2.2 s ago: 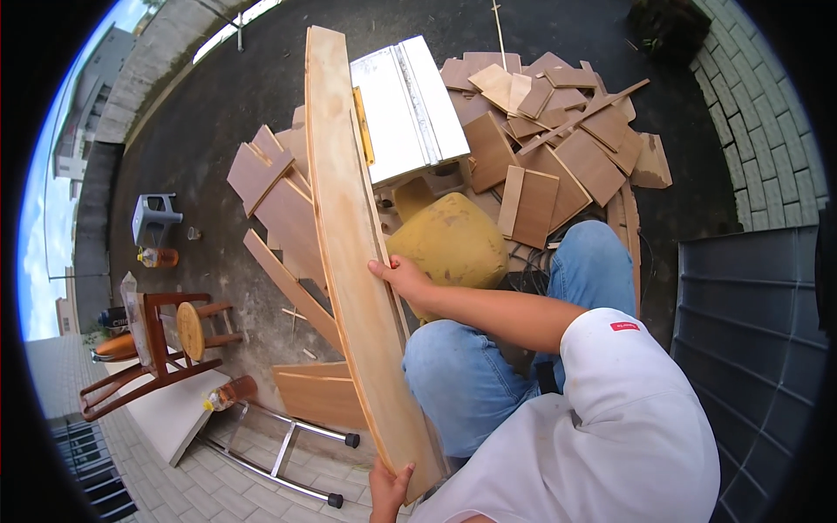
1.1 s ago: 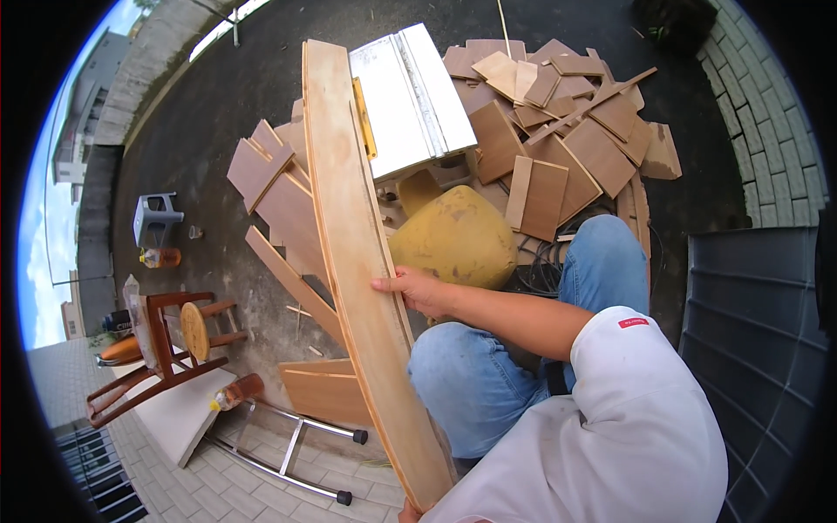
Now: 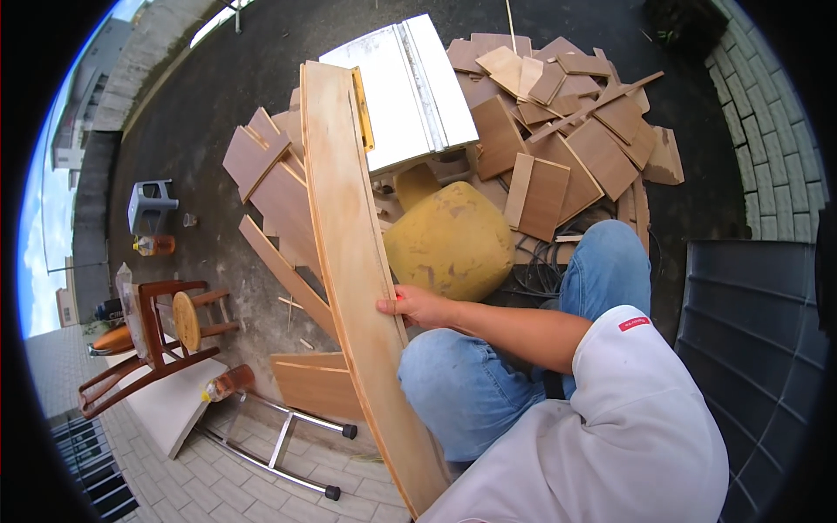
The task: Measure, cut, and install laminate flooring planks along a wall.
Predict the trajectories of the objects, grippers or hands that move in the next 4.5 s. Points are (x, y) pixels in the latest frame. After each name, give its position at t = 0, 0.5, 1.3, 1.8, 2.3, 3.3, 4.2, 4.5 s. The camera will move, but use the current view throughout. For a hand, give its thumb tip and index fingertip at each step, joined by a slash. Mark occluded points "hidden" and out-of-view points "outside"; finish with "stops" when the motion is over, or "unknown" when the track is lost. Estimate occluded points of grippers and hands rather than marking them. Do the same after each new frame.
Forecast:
long trimmed laminate plank: (356, 281) (358, 288) (272, 270) (234, 267) (238, 266) hidden outside outside
thin wooden offcut strip: (392, 288) (391, 289) (424, 198) (558, 126) (558, 126) hidden hidden hidden
red carpenter pencil: (400, 298) hidden hidden outside (413, 10) hidden outside outside
left hand: (431, 488)/(414, 475) (435, 487)/(419, 475) (318, 386)/(345, 383) (353, 418)/(375, 423) (366, 433)/(391, 435) unknown
right hand: (378, 299)/(368, 300) (389, 342)/(380, 342) (398, 103)/(398, 113) (435, 6)/outside (389, 24)/(410, 25) unknown

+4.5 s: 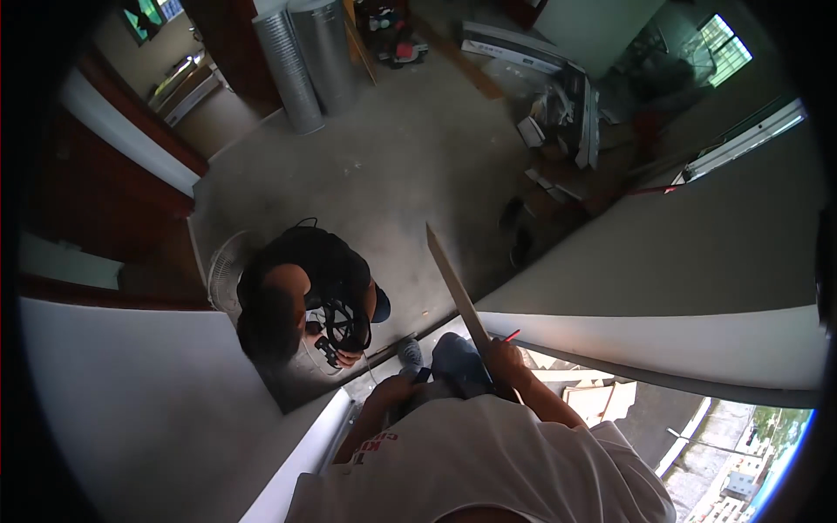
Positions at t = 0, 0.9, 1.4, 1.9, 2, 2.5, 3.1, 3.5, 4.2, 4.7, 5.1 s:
long trimmed laminate plank: (479, 333) (470, 209) (408, 152) (320, 108) (309, 102) (244, 83) (188, 54) (171, 47) (126, 60) (109, 72) (103, 120)
red carpenter pencil: (510, 337) hidden hidden hidden hidden (264, 68) (205, 51) (188, 46) (143, 58) (125, 66) (108, 92)
left hand: (425, 388)/(414, 385) (357, 296)/(360, 301) (288, 205)/(297, 209) (240, 190)/(243, 197) (244, 192)/(249, 196) (218, 154)/(226, 159) (180, 140)/(183, 145) (180, 112)/(182, 118) (152, 100)/(152, 106) (117, 108)/(117, 113) (104, 97)/(101, 98)
right hand: (487, 352)/(493, 351) (473, 215)/(476, 218) (428, 155)/(436, 154) (339, 103)/(345, 102) (324, 98)/(331, 97) (257, 78)/(262, 77) (201, 58)/(202, 57) (185, 53)/(185, 52) (137, 62)/(138, 63) (121, 70)/(122, 71) (112, 95)/(112, 93)

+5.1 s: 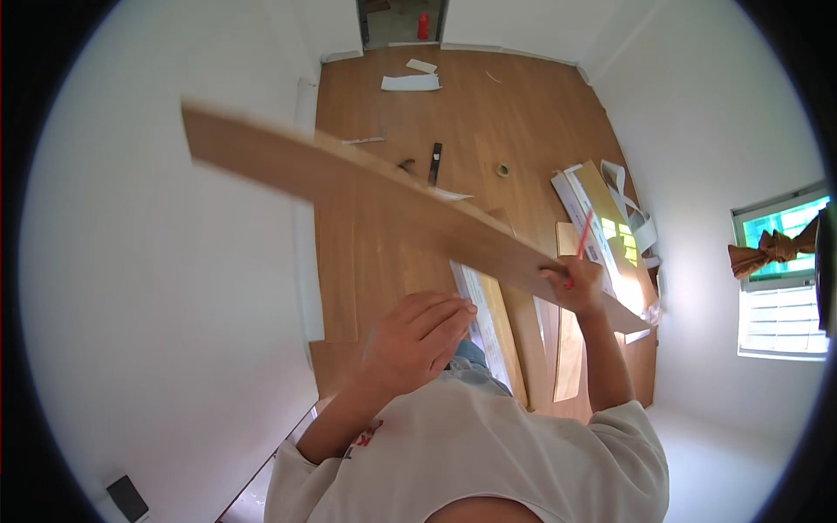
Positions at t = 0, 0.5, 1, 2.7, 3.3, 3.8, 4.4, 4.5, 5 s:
long trimmed laminate plank: (438, 225) (445, 212) (365, 195) (310, 241) (308, 245) (308, 247) (310, 237) (308, 238) (312, 256)
red carpenter pencil: (582, 242) (442, 174) (428, 125) (356, 157) (344, 182) (342, 174) (335, 216) stops
full-width laminate plank: (377, 144) (377, 144) (377, 144) (355, 157) (354, 158) (358, 150) (362, 157) stops
left hand: (457, 327)/(466, 303) (417, 225)/(404, 224) (338, 219)/(333, 236) (302, 271)/(302, 277) (301, 267)/(302, 273) (301, 260)/(304, 269) (302, 255)/(305, 264) (302, 255)/(304, 264) (303, 236)/(306, 243)
right hand: (543, 270)/(562, 266) (447, 212)/(456, 194) (411, 142)/(409, 138) (364, 166)/(361, 162) (353, 190)/(342, 186) (354, 180)/(346, 176) (331, 188)/(321, 187) (318, 189)/(309, 188) (302, 177)/(297, 177)

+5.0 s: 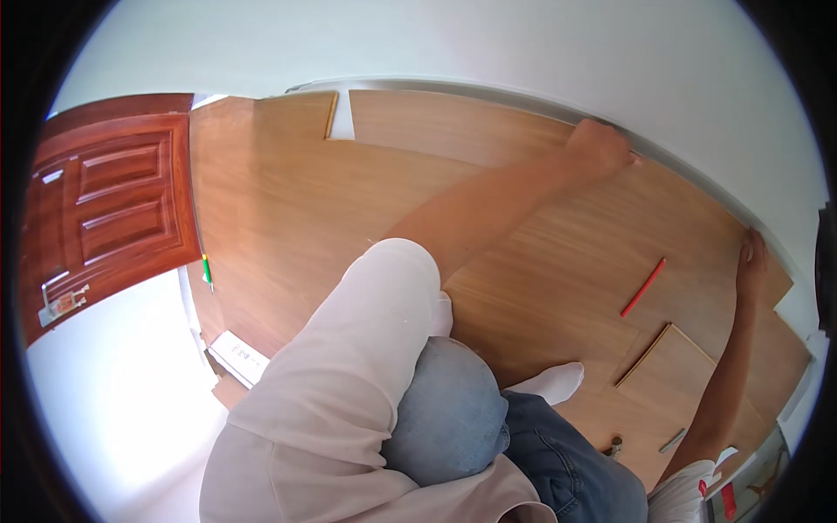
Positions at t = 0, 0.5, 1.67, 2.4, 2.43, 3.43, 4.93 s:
long trimmed laminate plank: (575, 154) (594, 169) (535, 144) (541, 154) (549, 157) (592, 171) (552, 145)
left hand: (636, 166)/(613, 160) (599, 140)/(595, 137) (409, 102)/(415, 86) (431, 119)/(415, 88) (434, 124)/(417, 93) (422, 125)/(400, 86) (446, 118)/(413, 85)
right hand: (747, 240)/(752, 226) (737, 232)/(741, 217) (717, 214)/(724, 198) (693, 214)/(712, 196) (690, 217)/(710, 198) (670, 210)/(706, 194) (698, 217)/(719, 195)

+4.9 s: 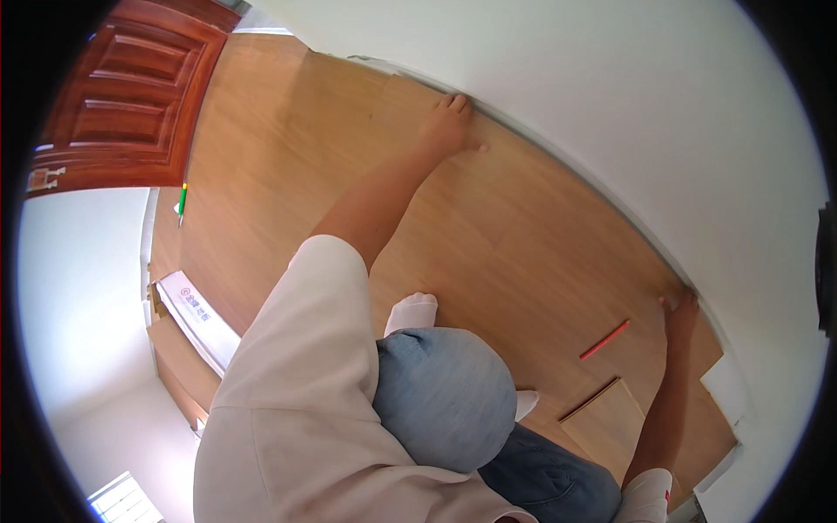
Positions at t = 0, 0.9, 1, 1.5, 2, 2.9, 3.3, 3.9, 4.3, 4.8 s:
long trimmed laminate plank: (562, 203) (558, 216) (565, 215) (555, 214) (558, 223) (557, 221) (554, 213) (549, 216) (550, 212) (566, 213)
left hand: (484, 146)/(468, 105) (490, 164)/(469, 126) (491, 160)/(473, 122) (474, 147)/(465, 108) (465, 147)/(463, 106) (487, 157)/(466, 104) (480, 164)/(465, 112) (470, 157)/(452, 109) (465, 158)/(456, 108) (470, 157)/(460, 107)
right hand: (660, 298)/(684, 286) (660, 299)/(671, 301) (661, 302)/(675, 297) (660, 291)/(673, 292) (643, 288)/(674, 290) (648, 286)/(678, 291) (645, 289)/(676, 289) (639, 275)/(656, 283) (631, 276)/(644, 285) (587, 353)/(597, 352)

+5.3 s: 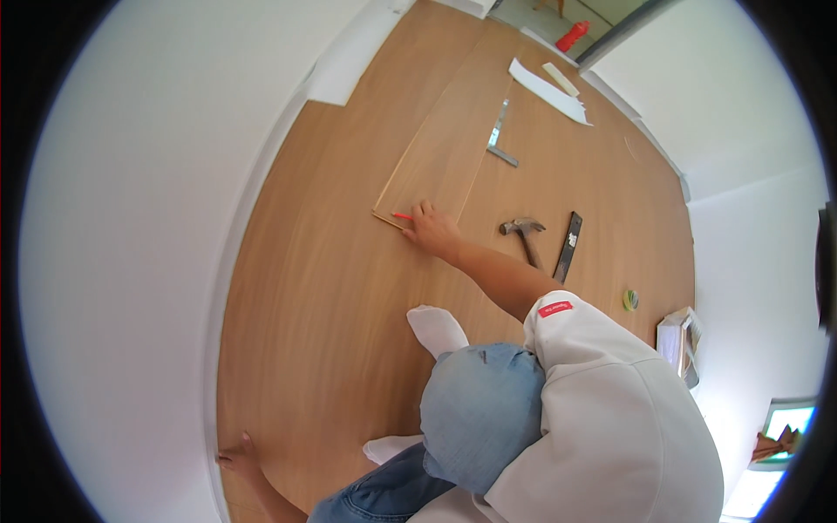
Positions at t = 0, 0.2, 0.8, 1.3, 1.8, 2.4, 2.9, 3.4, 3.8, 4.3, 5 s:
red carpenter pencil: (405, 217) (447, 205) (513, 238) (554, 156) (557, 154) (558, 102) (561, 94) (548, 106) (546, 102) (513, 61) (341, 76)
claw hammer: (526, 241) (526, 241) (526, 244) (557, 158) (557, 156) (551, 144) stops
white foam underlay scrap: (549, 93) (549, 93) (549, 93) (549, 93) (549, 93) (549, 93) (544, 92) (530, 94) (518, 92) stops
cream tapping block: (561, 80) (561, 80) (561, 80) (561, 80) (561, 80) (561, 80) (563, 81) (545, 91) (539, 99) (503, 52) (341, 78)
left hand: (242, 434)/(214, 451) (233, 435)/(207, 453) (270, 456)/(242, 450) (261, 265)/(250, 249) (313, 119)/(291, 112) (426, 72)/(421, 62) (427, 77)/(424, 66) (426, 75)/(423, 65) (425, 81)/(421, 70) (295, 173)/(270, 174) (324, 154)/(288, 148)
right hand: (407, 231)/(420, 215) (450, 216)/(455, 209) (514, 253)/(524, 243) (544, 159)/(551, 162) (548, 154)/(556, 162) (556, 105)/(564, 107) (556, 102)/(566, 96) (550, 116)/(555, 100) (547, 120)/(548, 98) (504, 74)/(508, 61) (341, 97)/(344, 70)

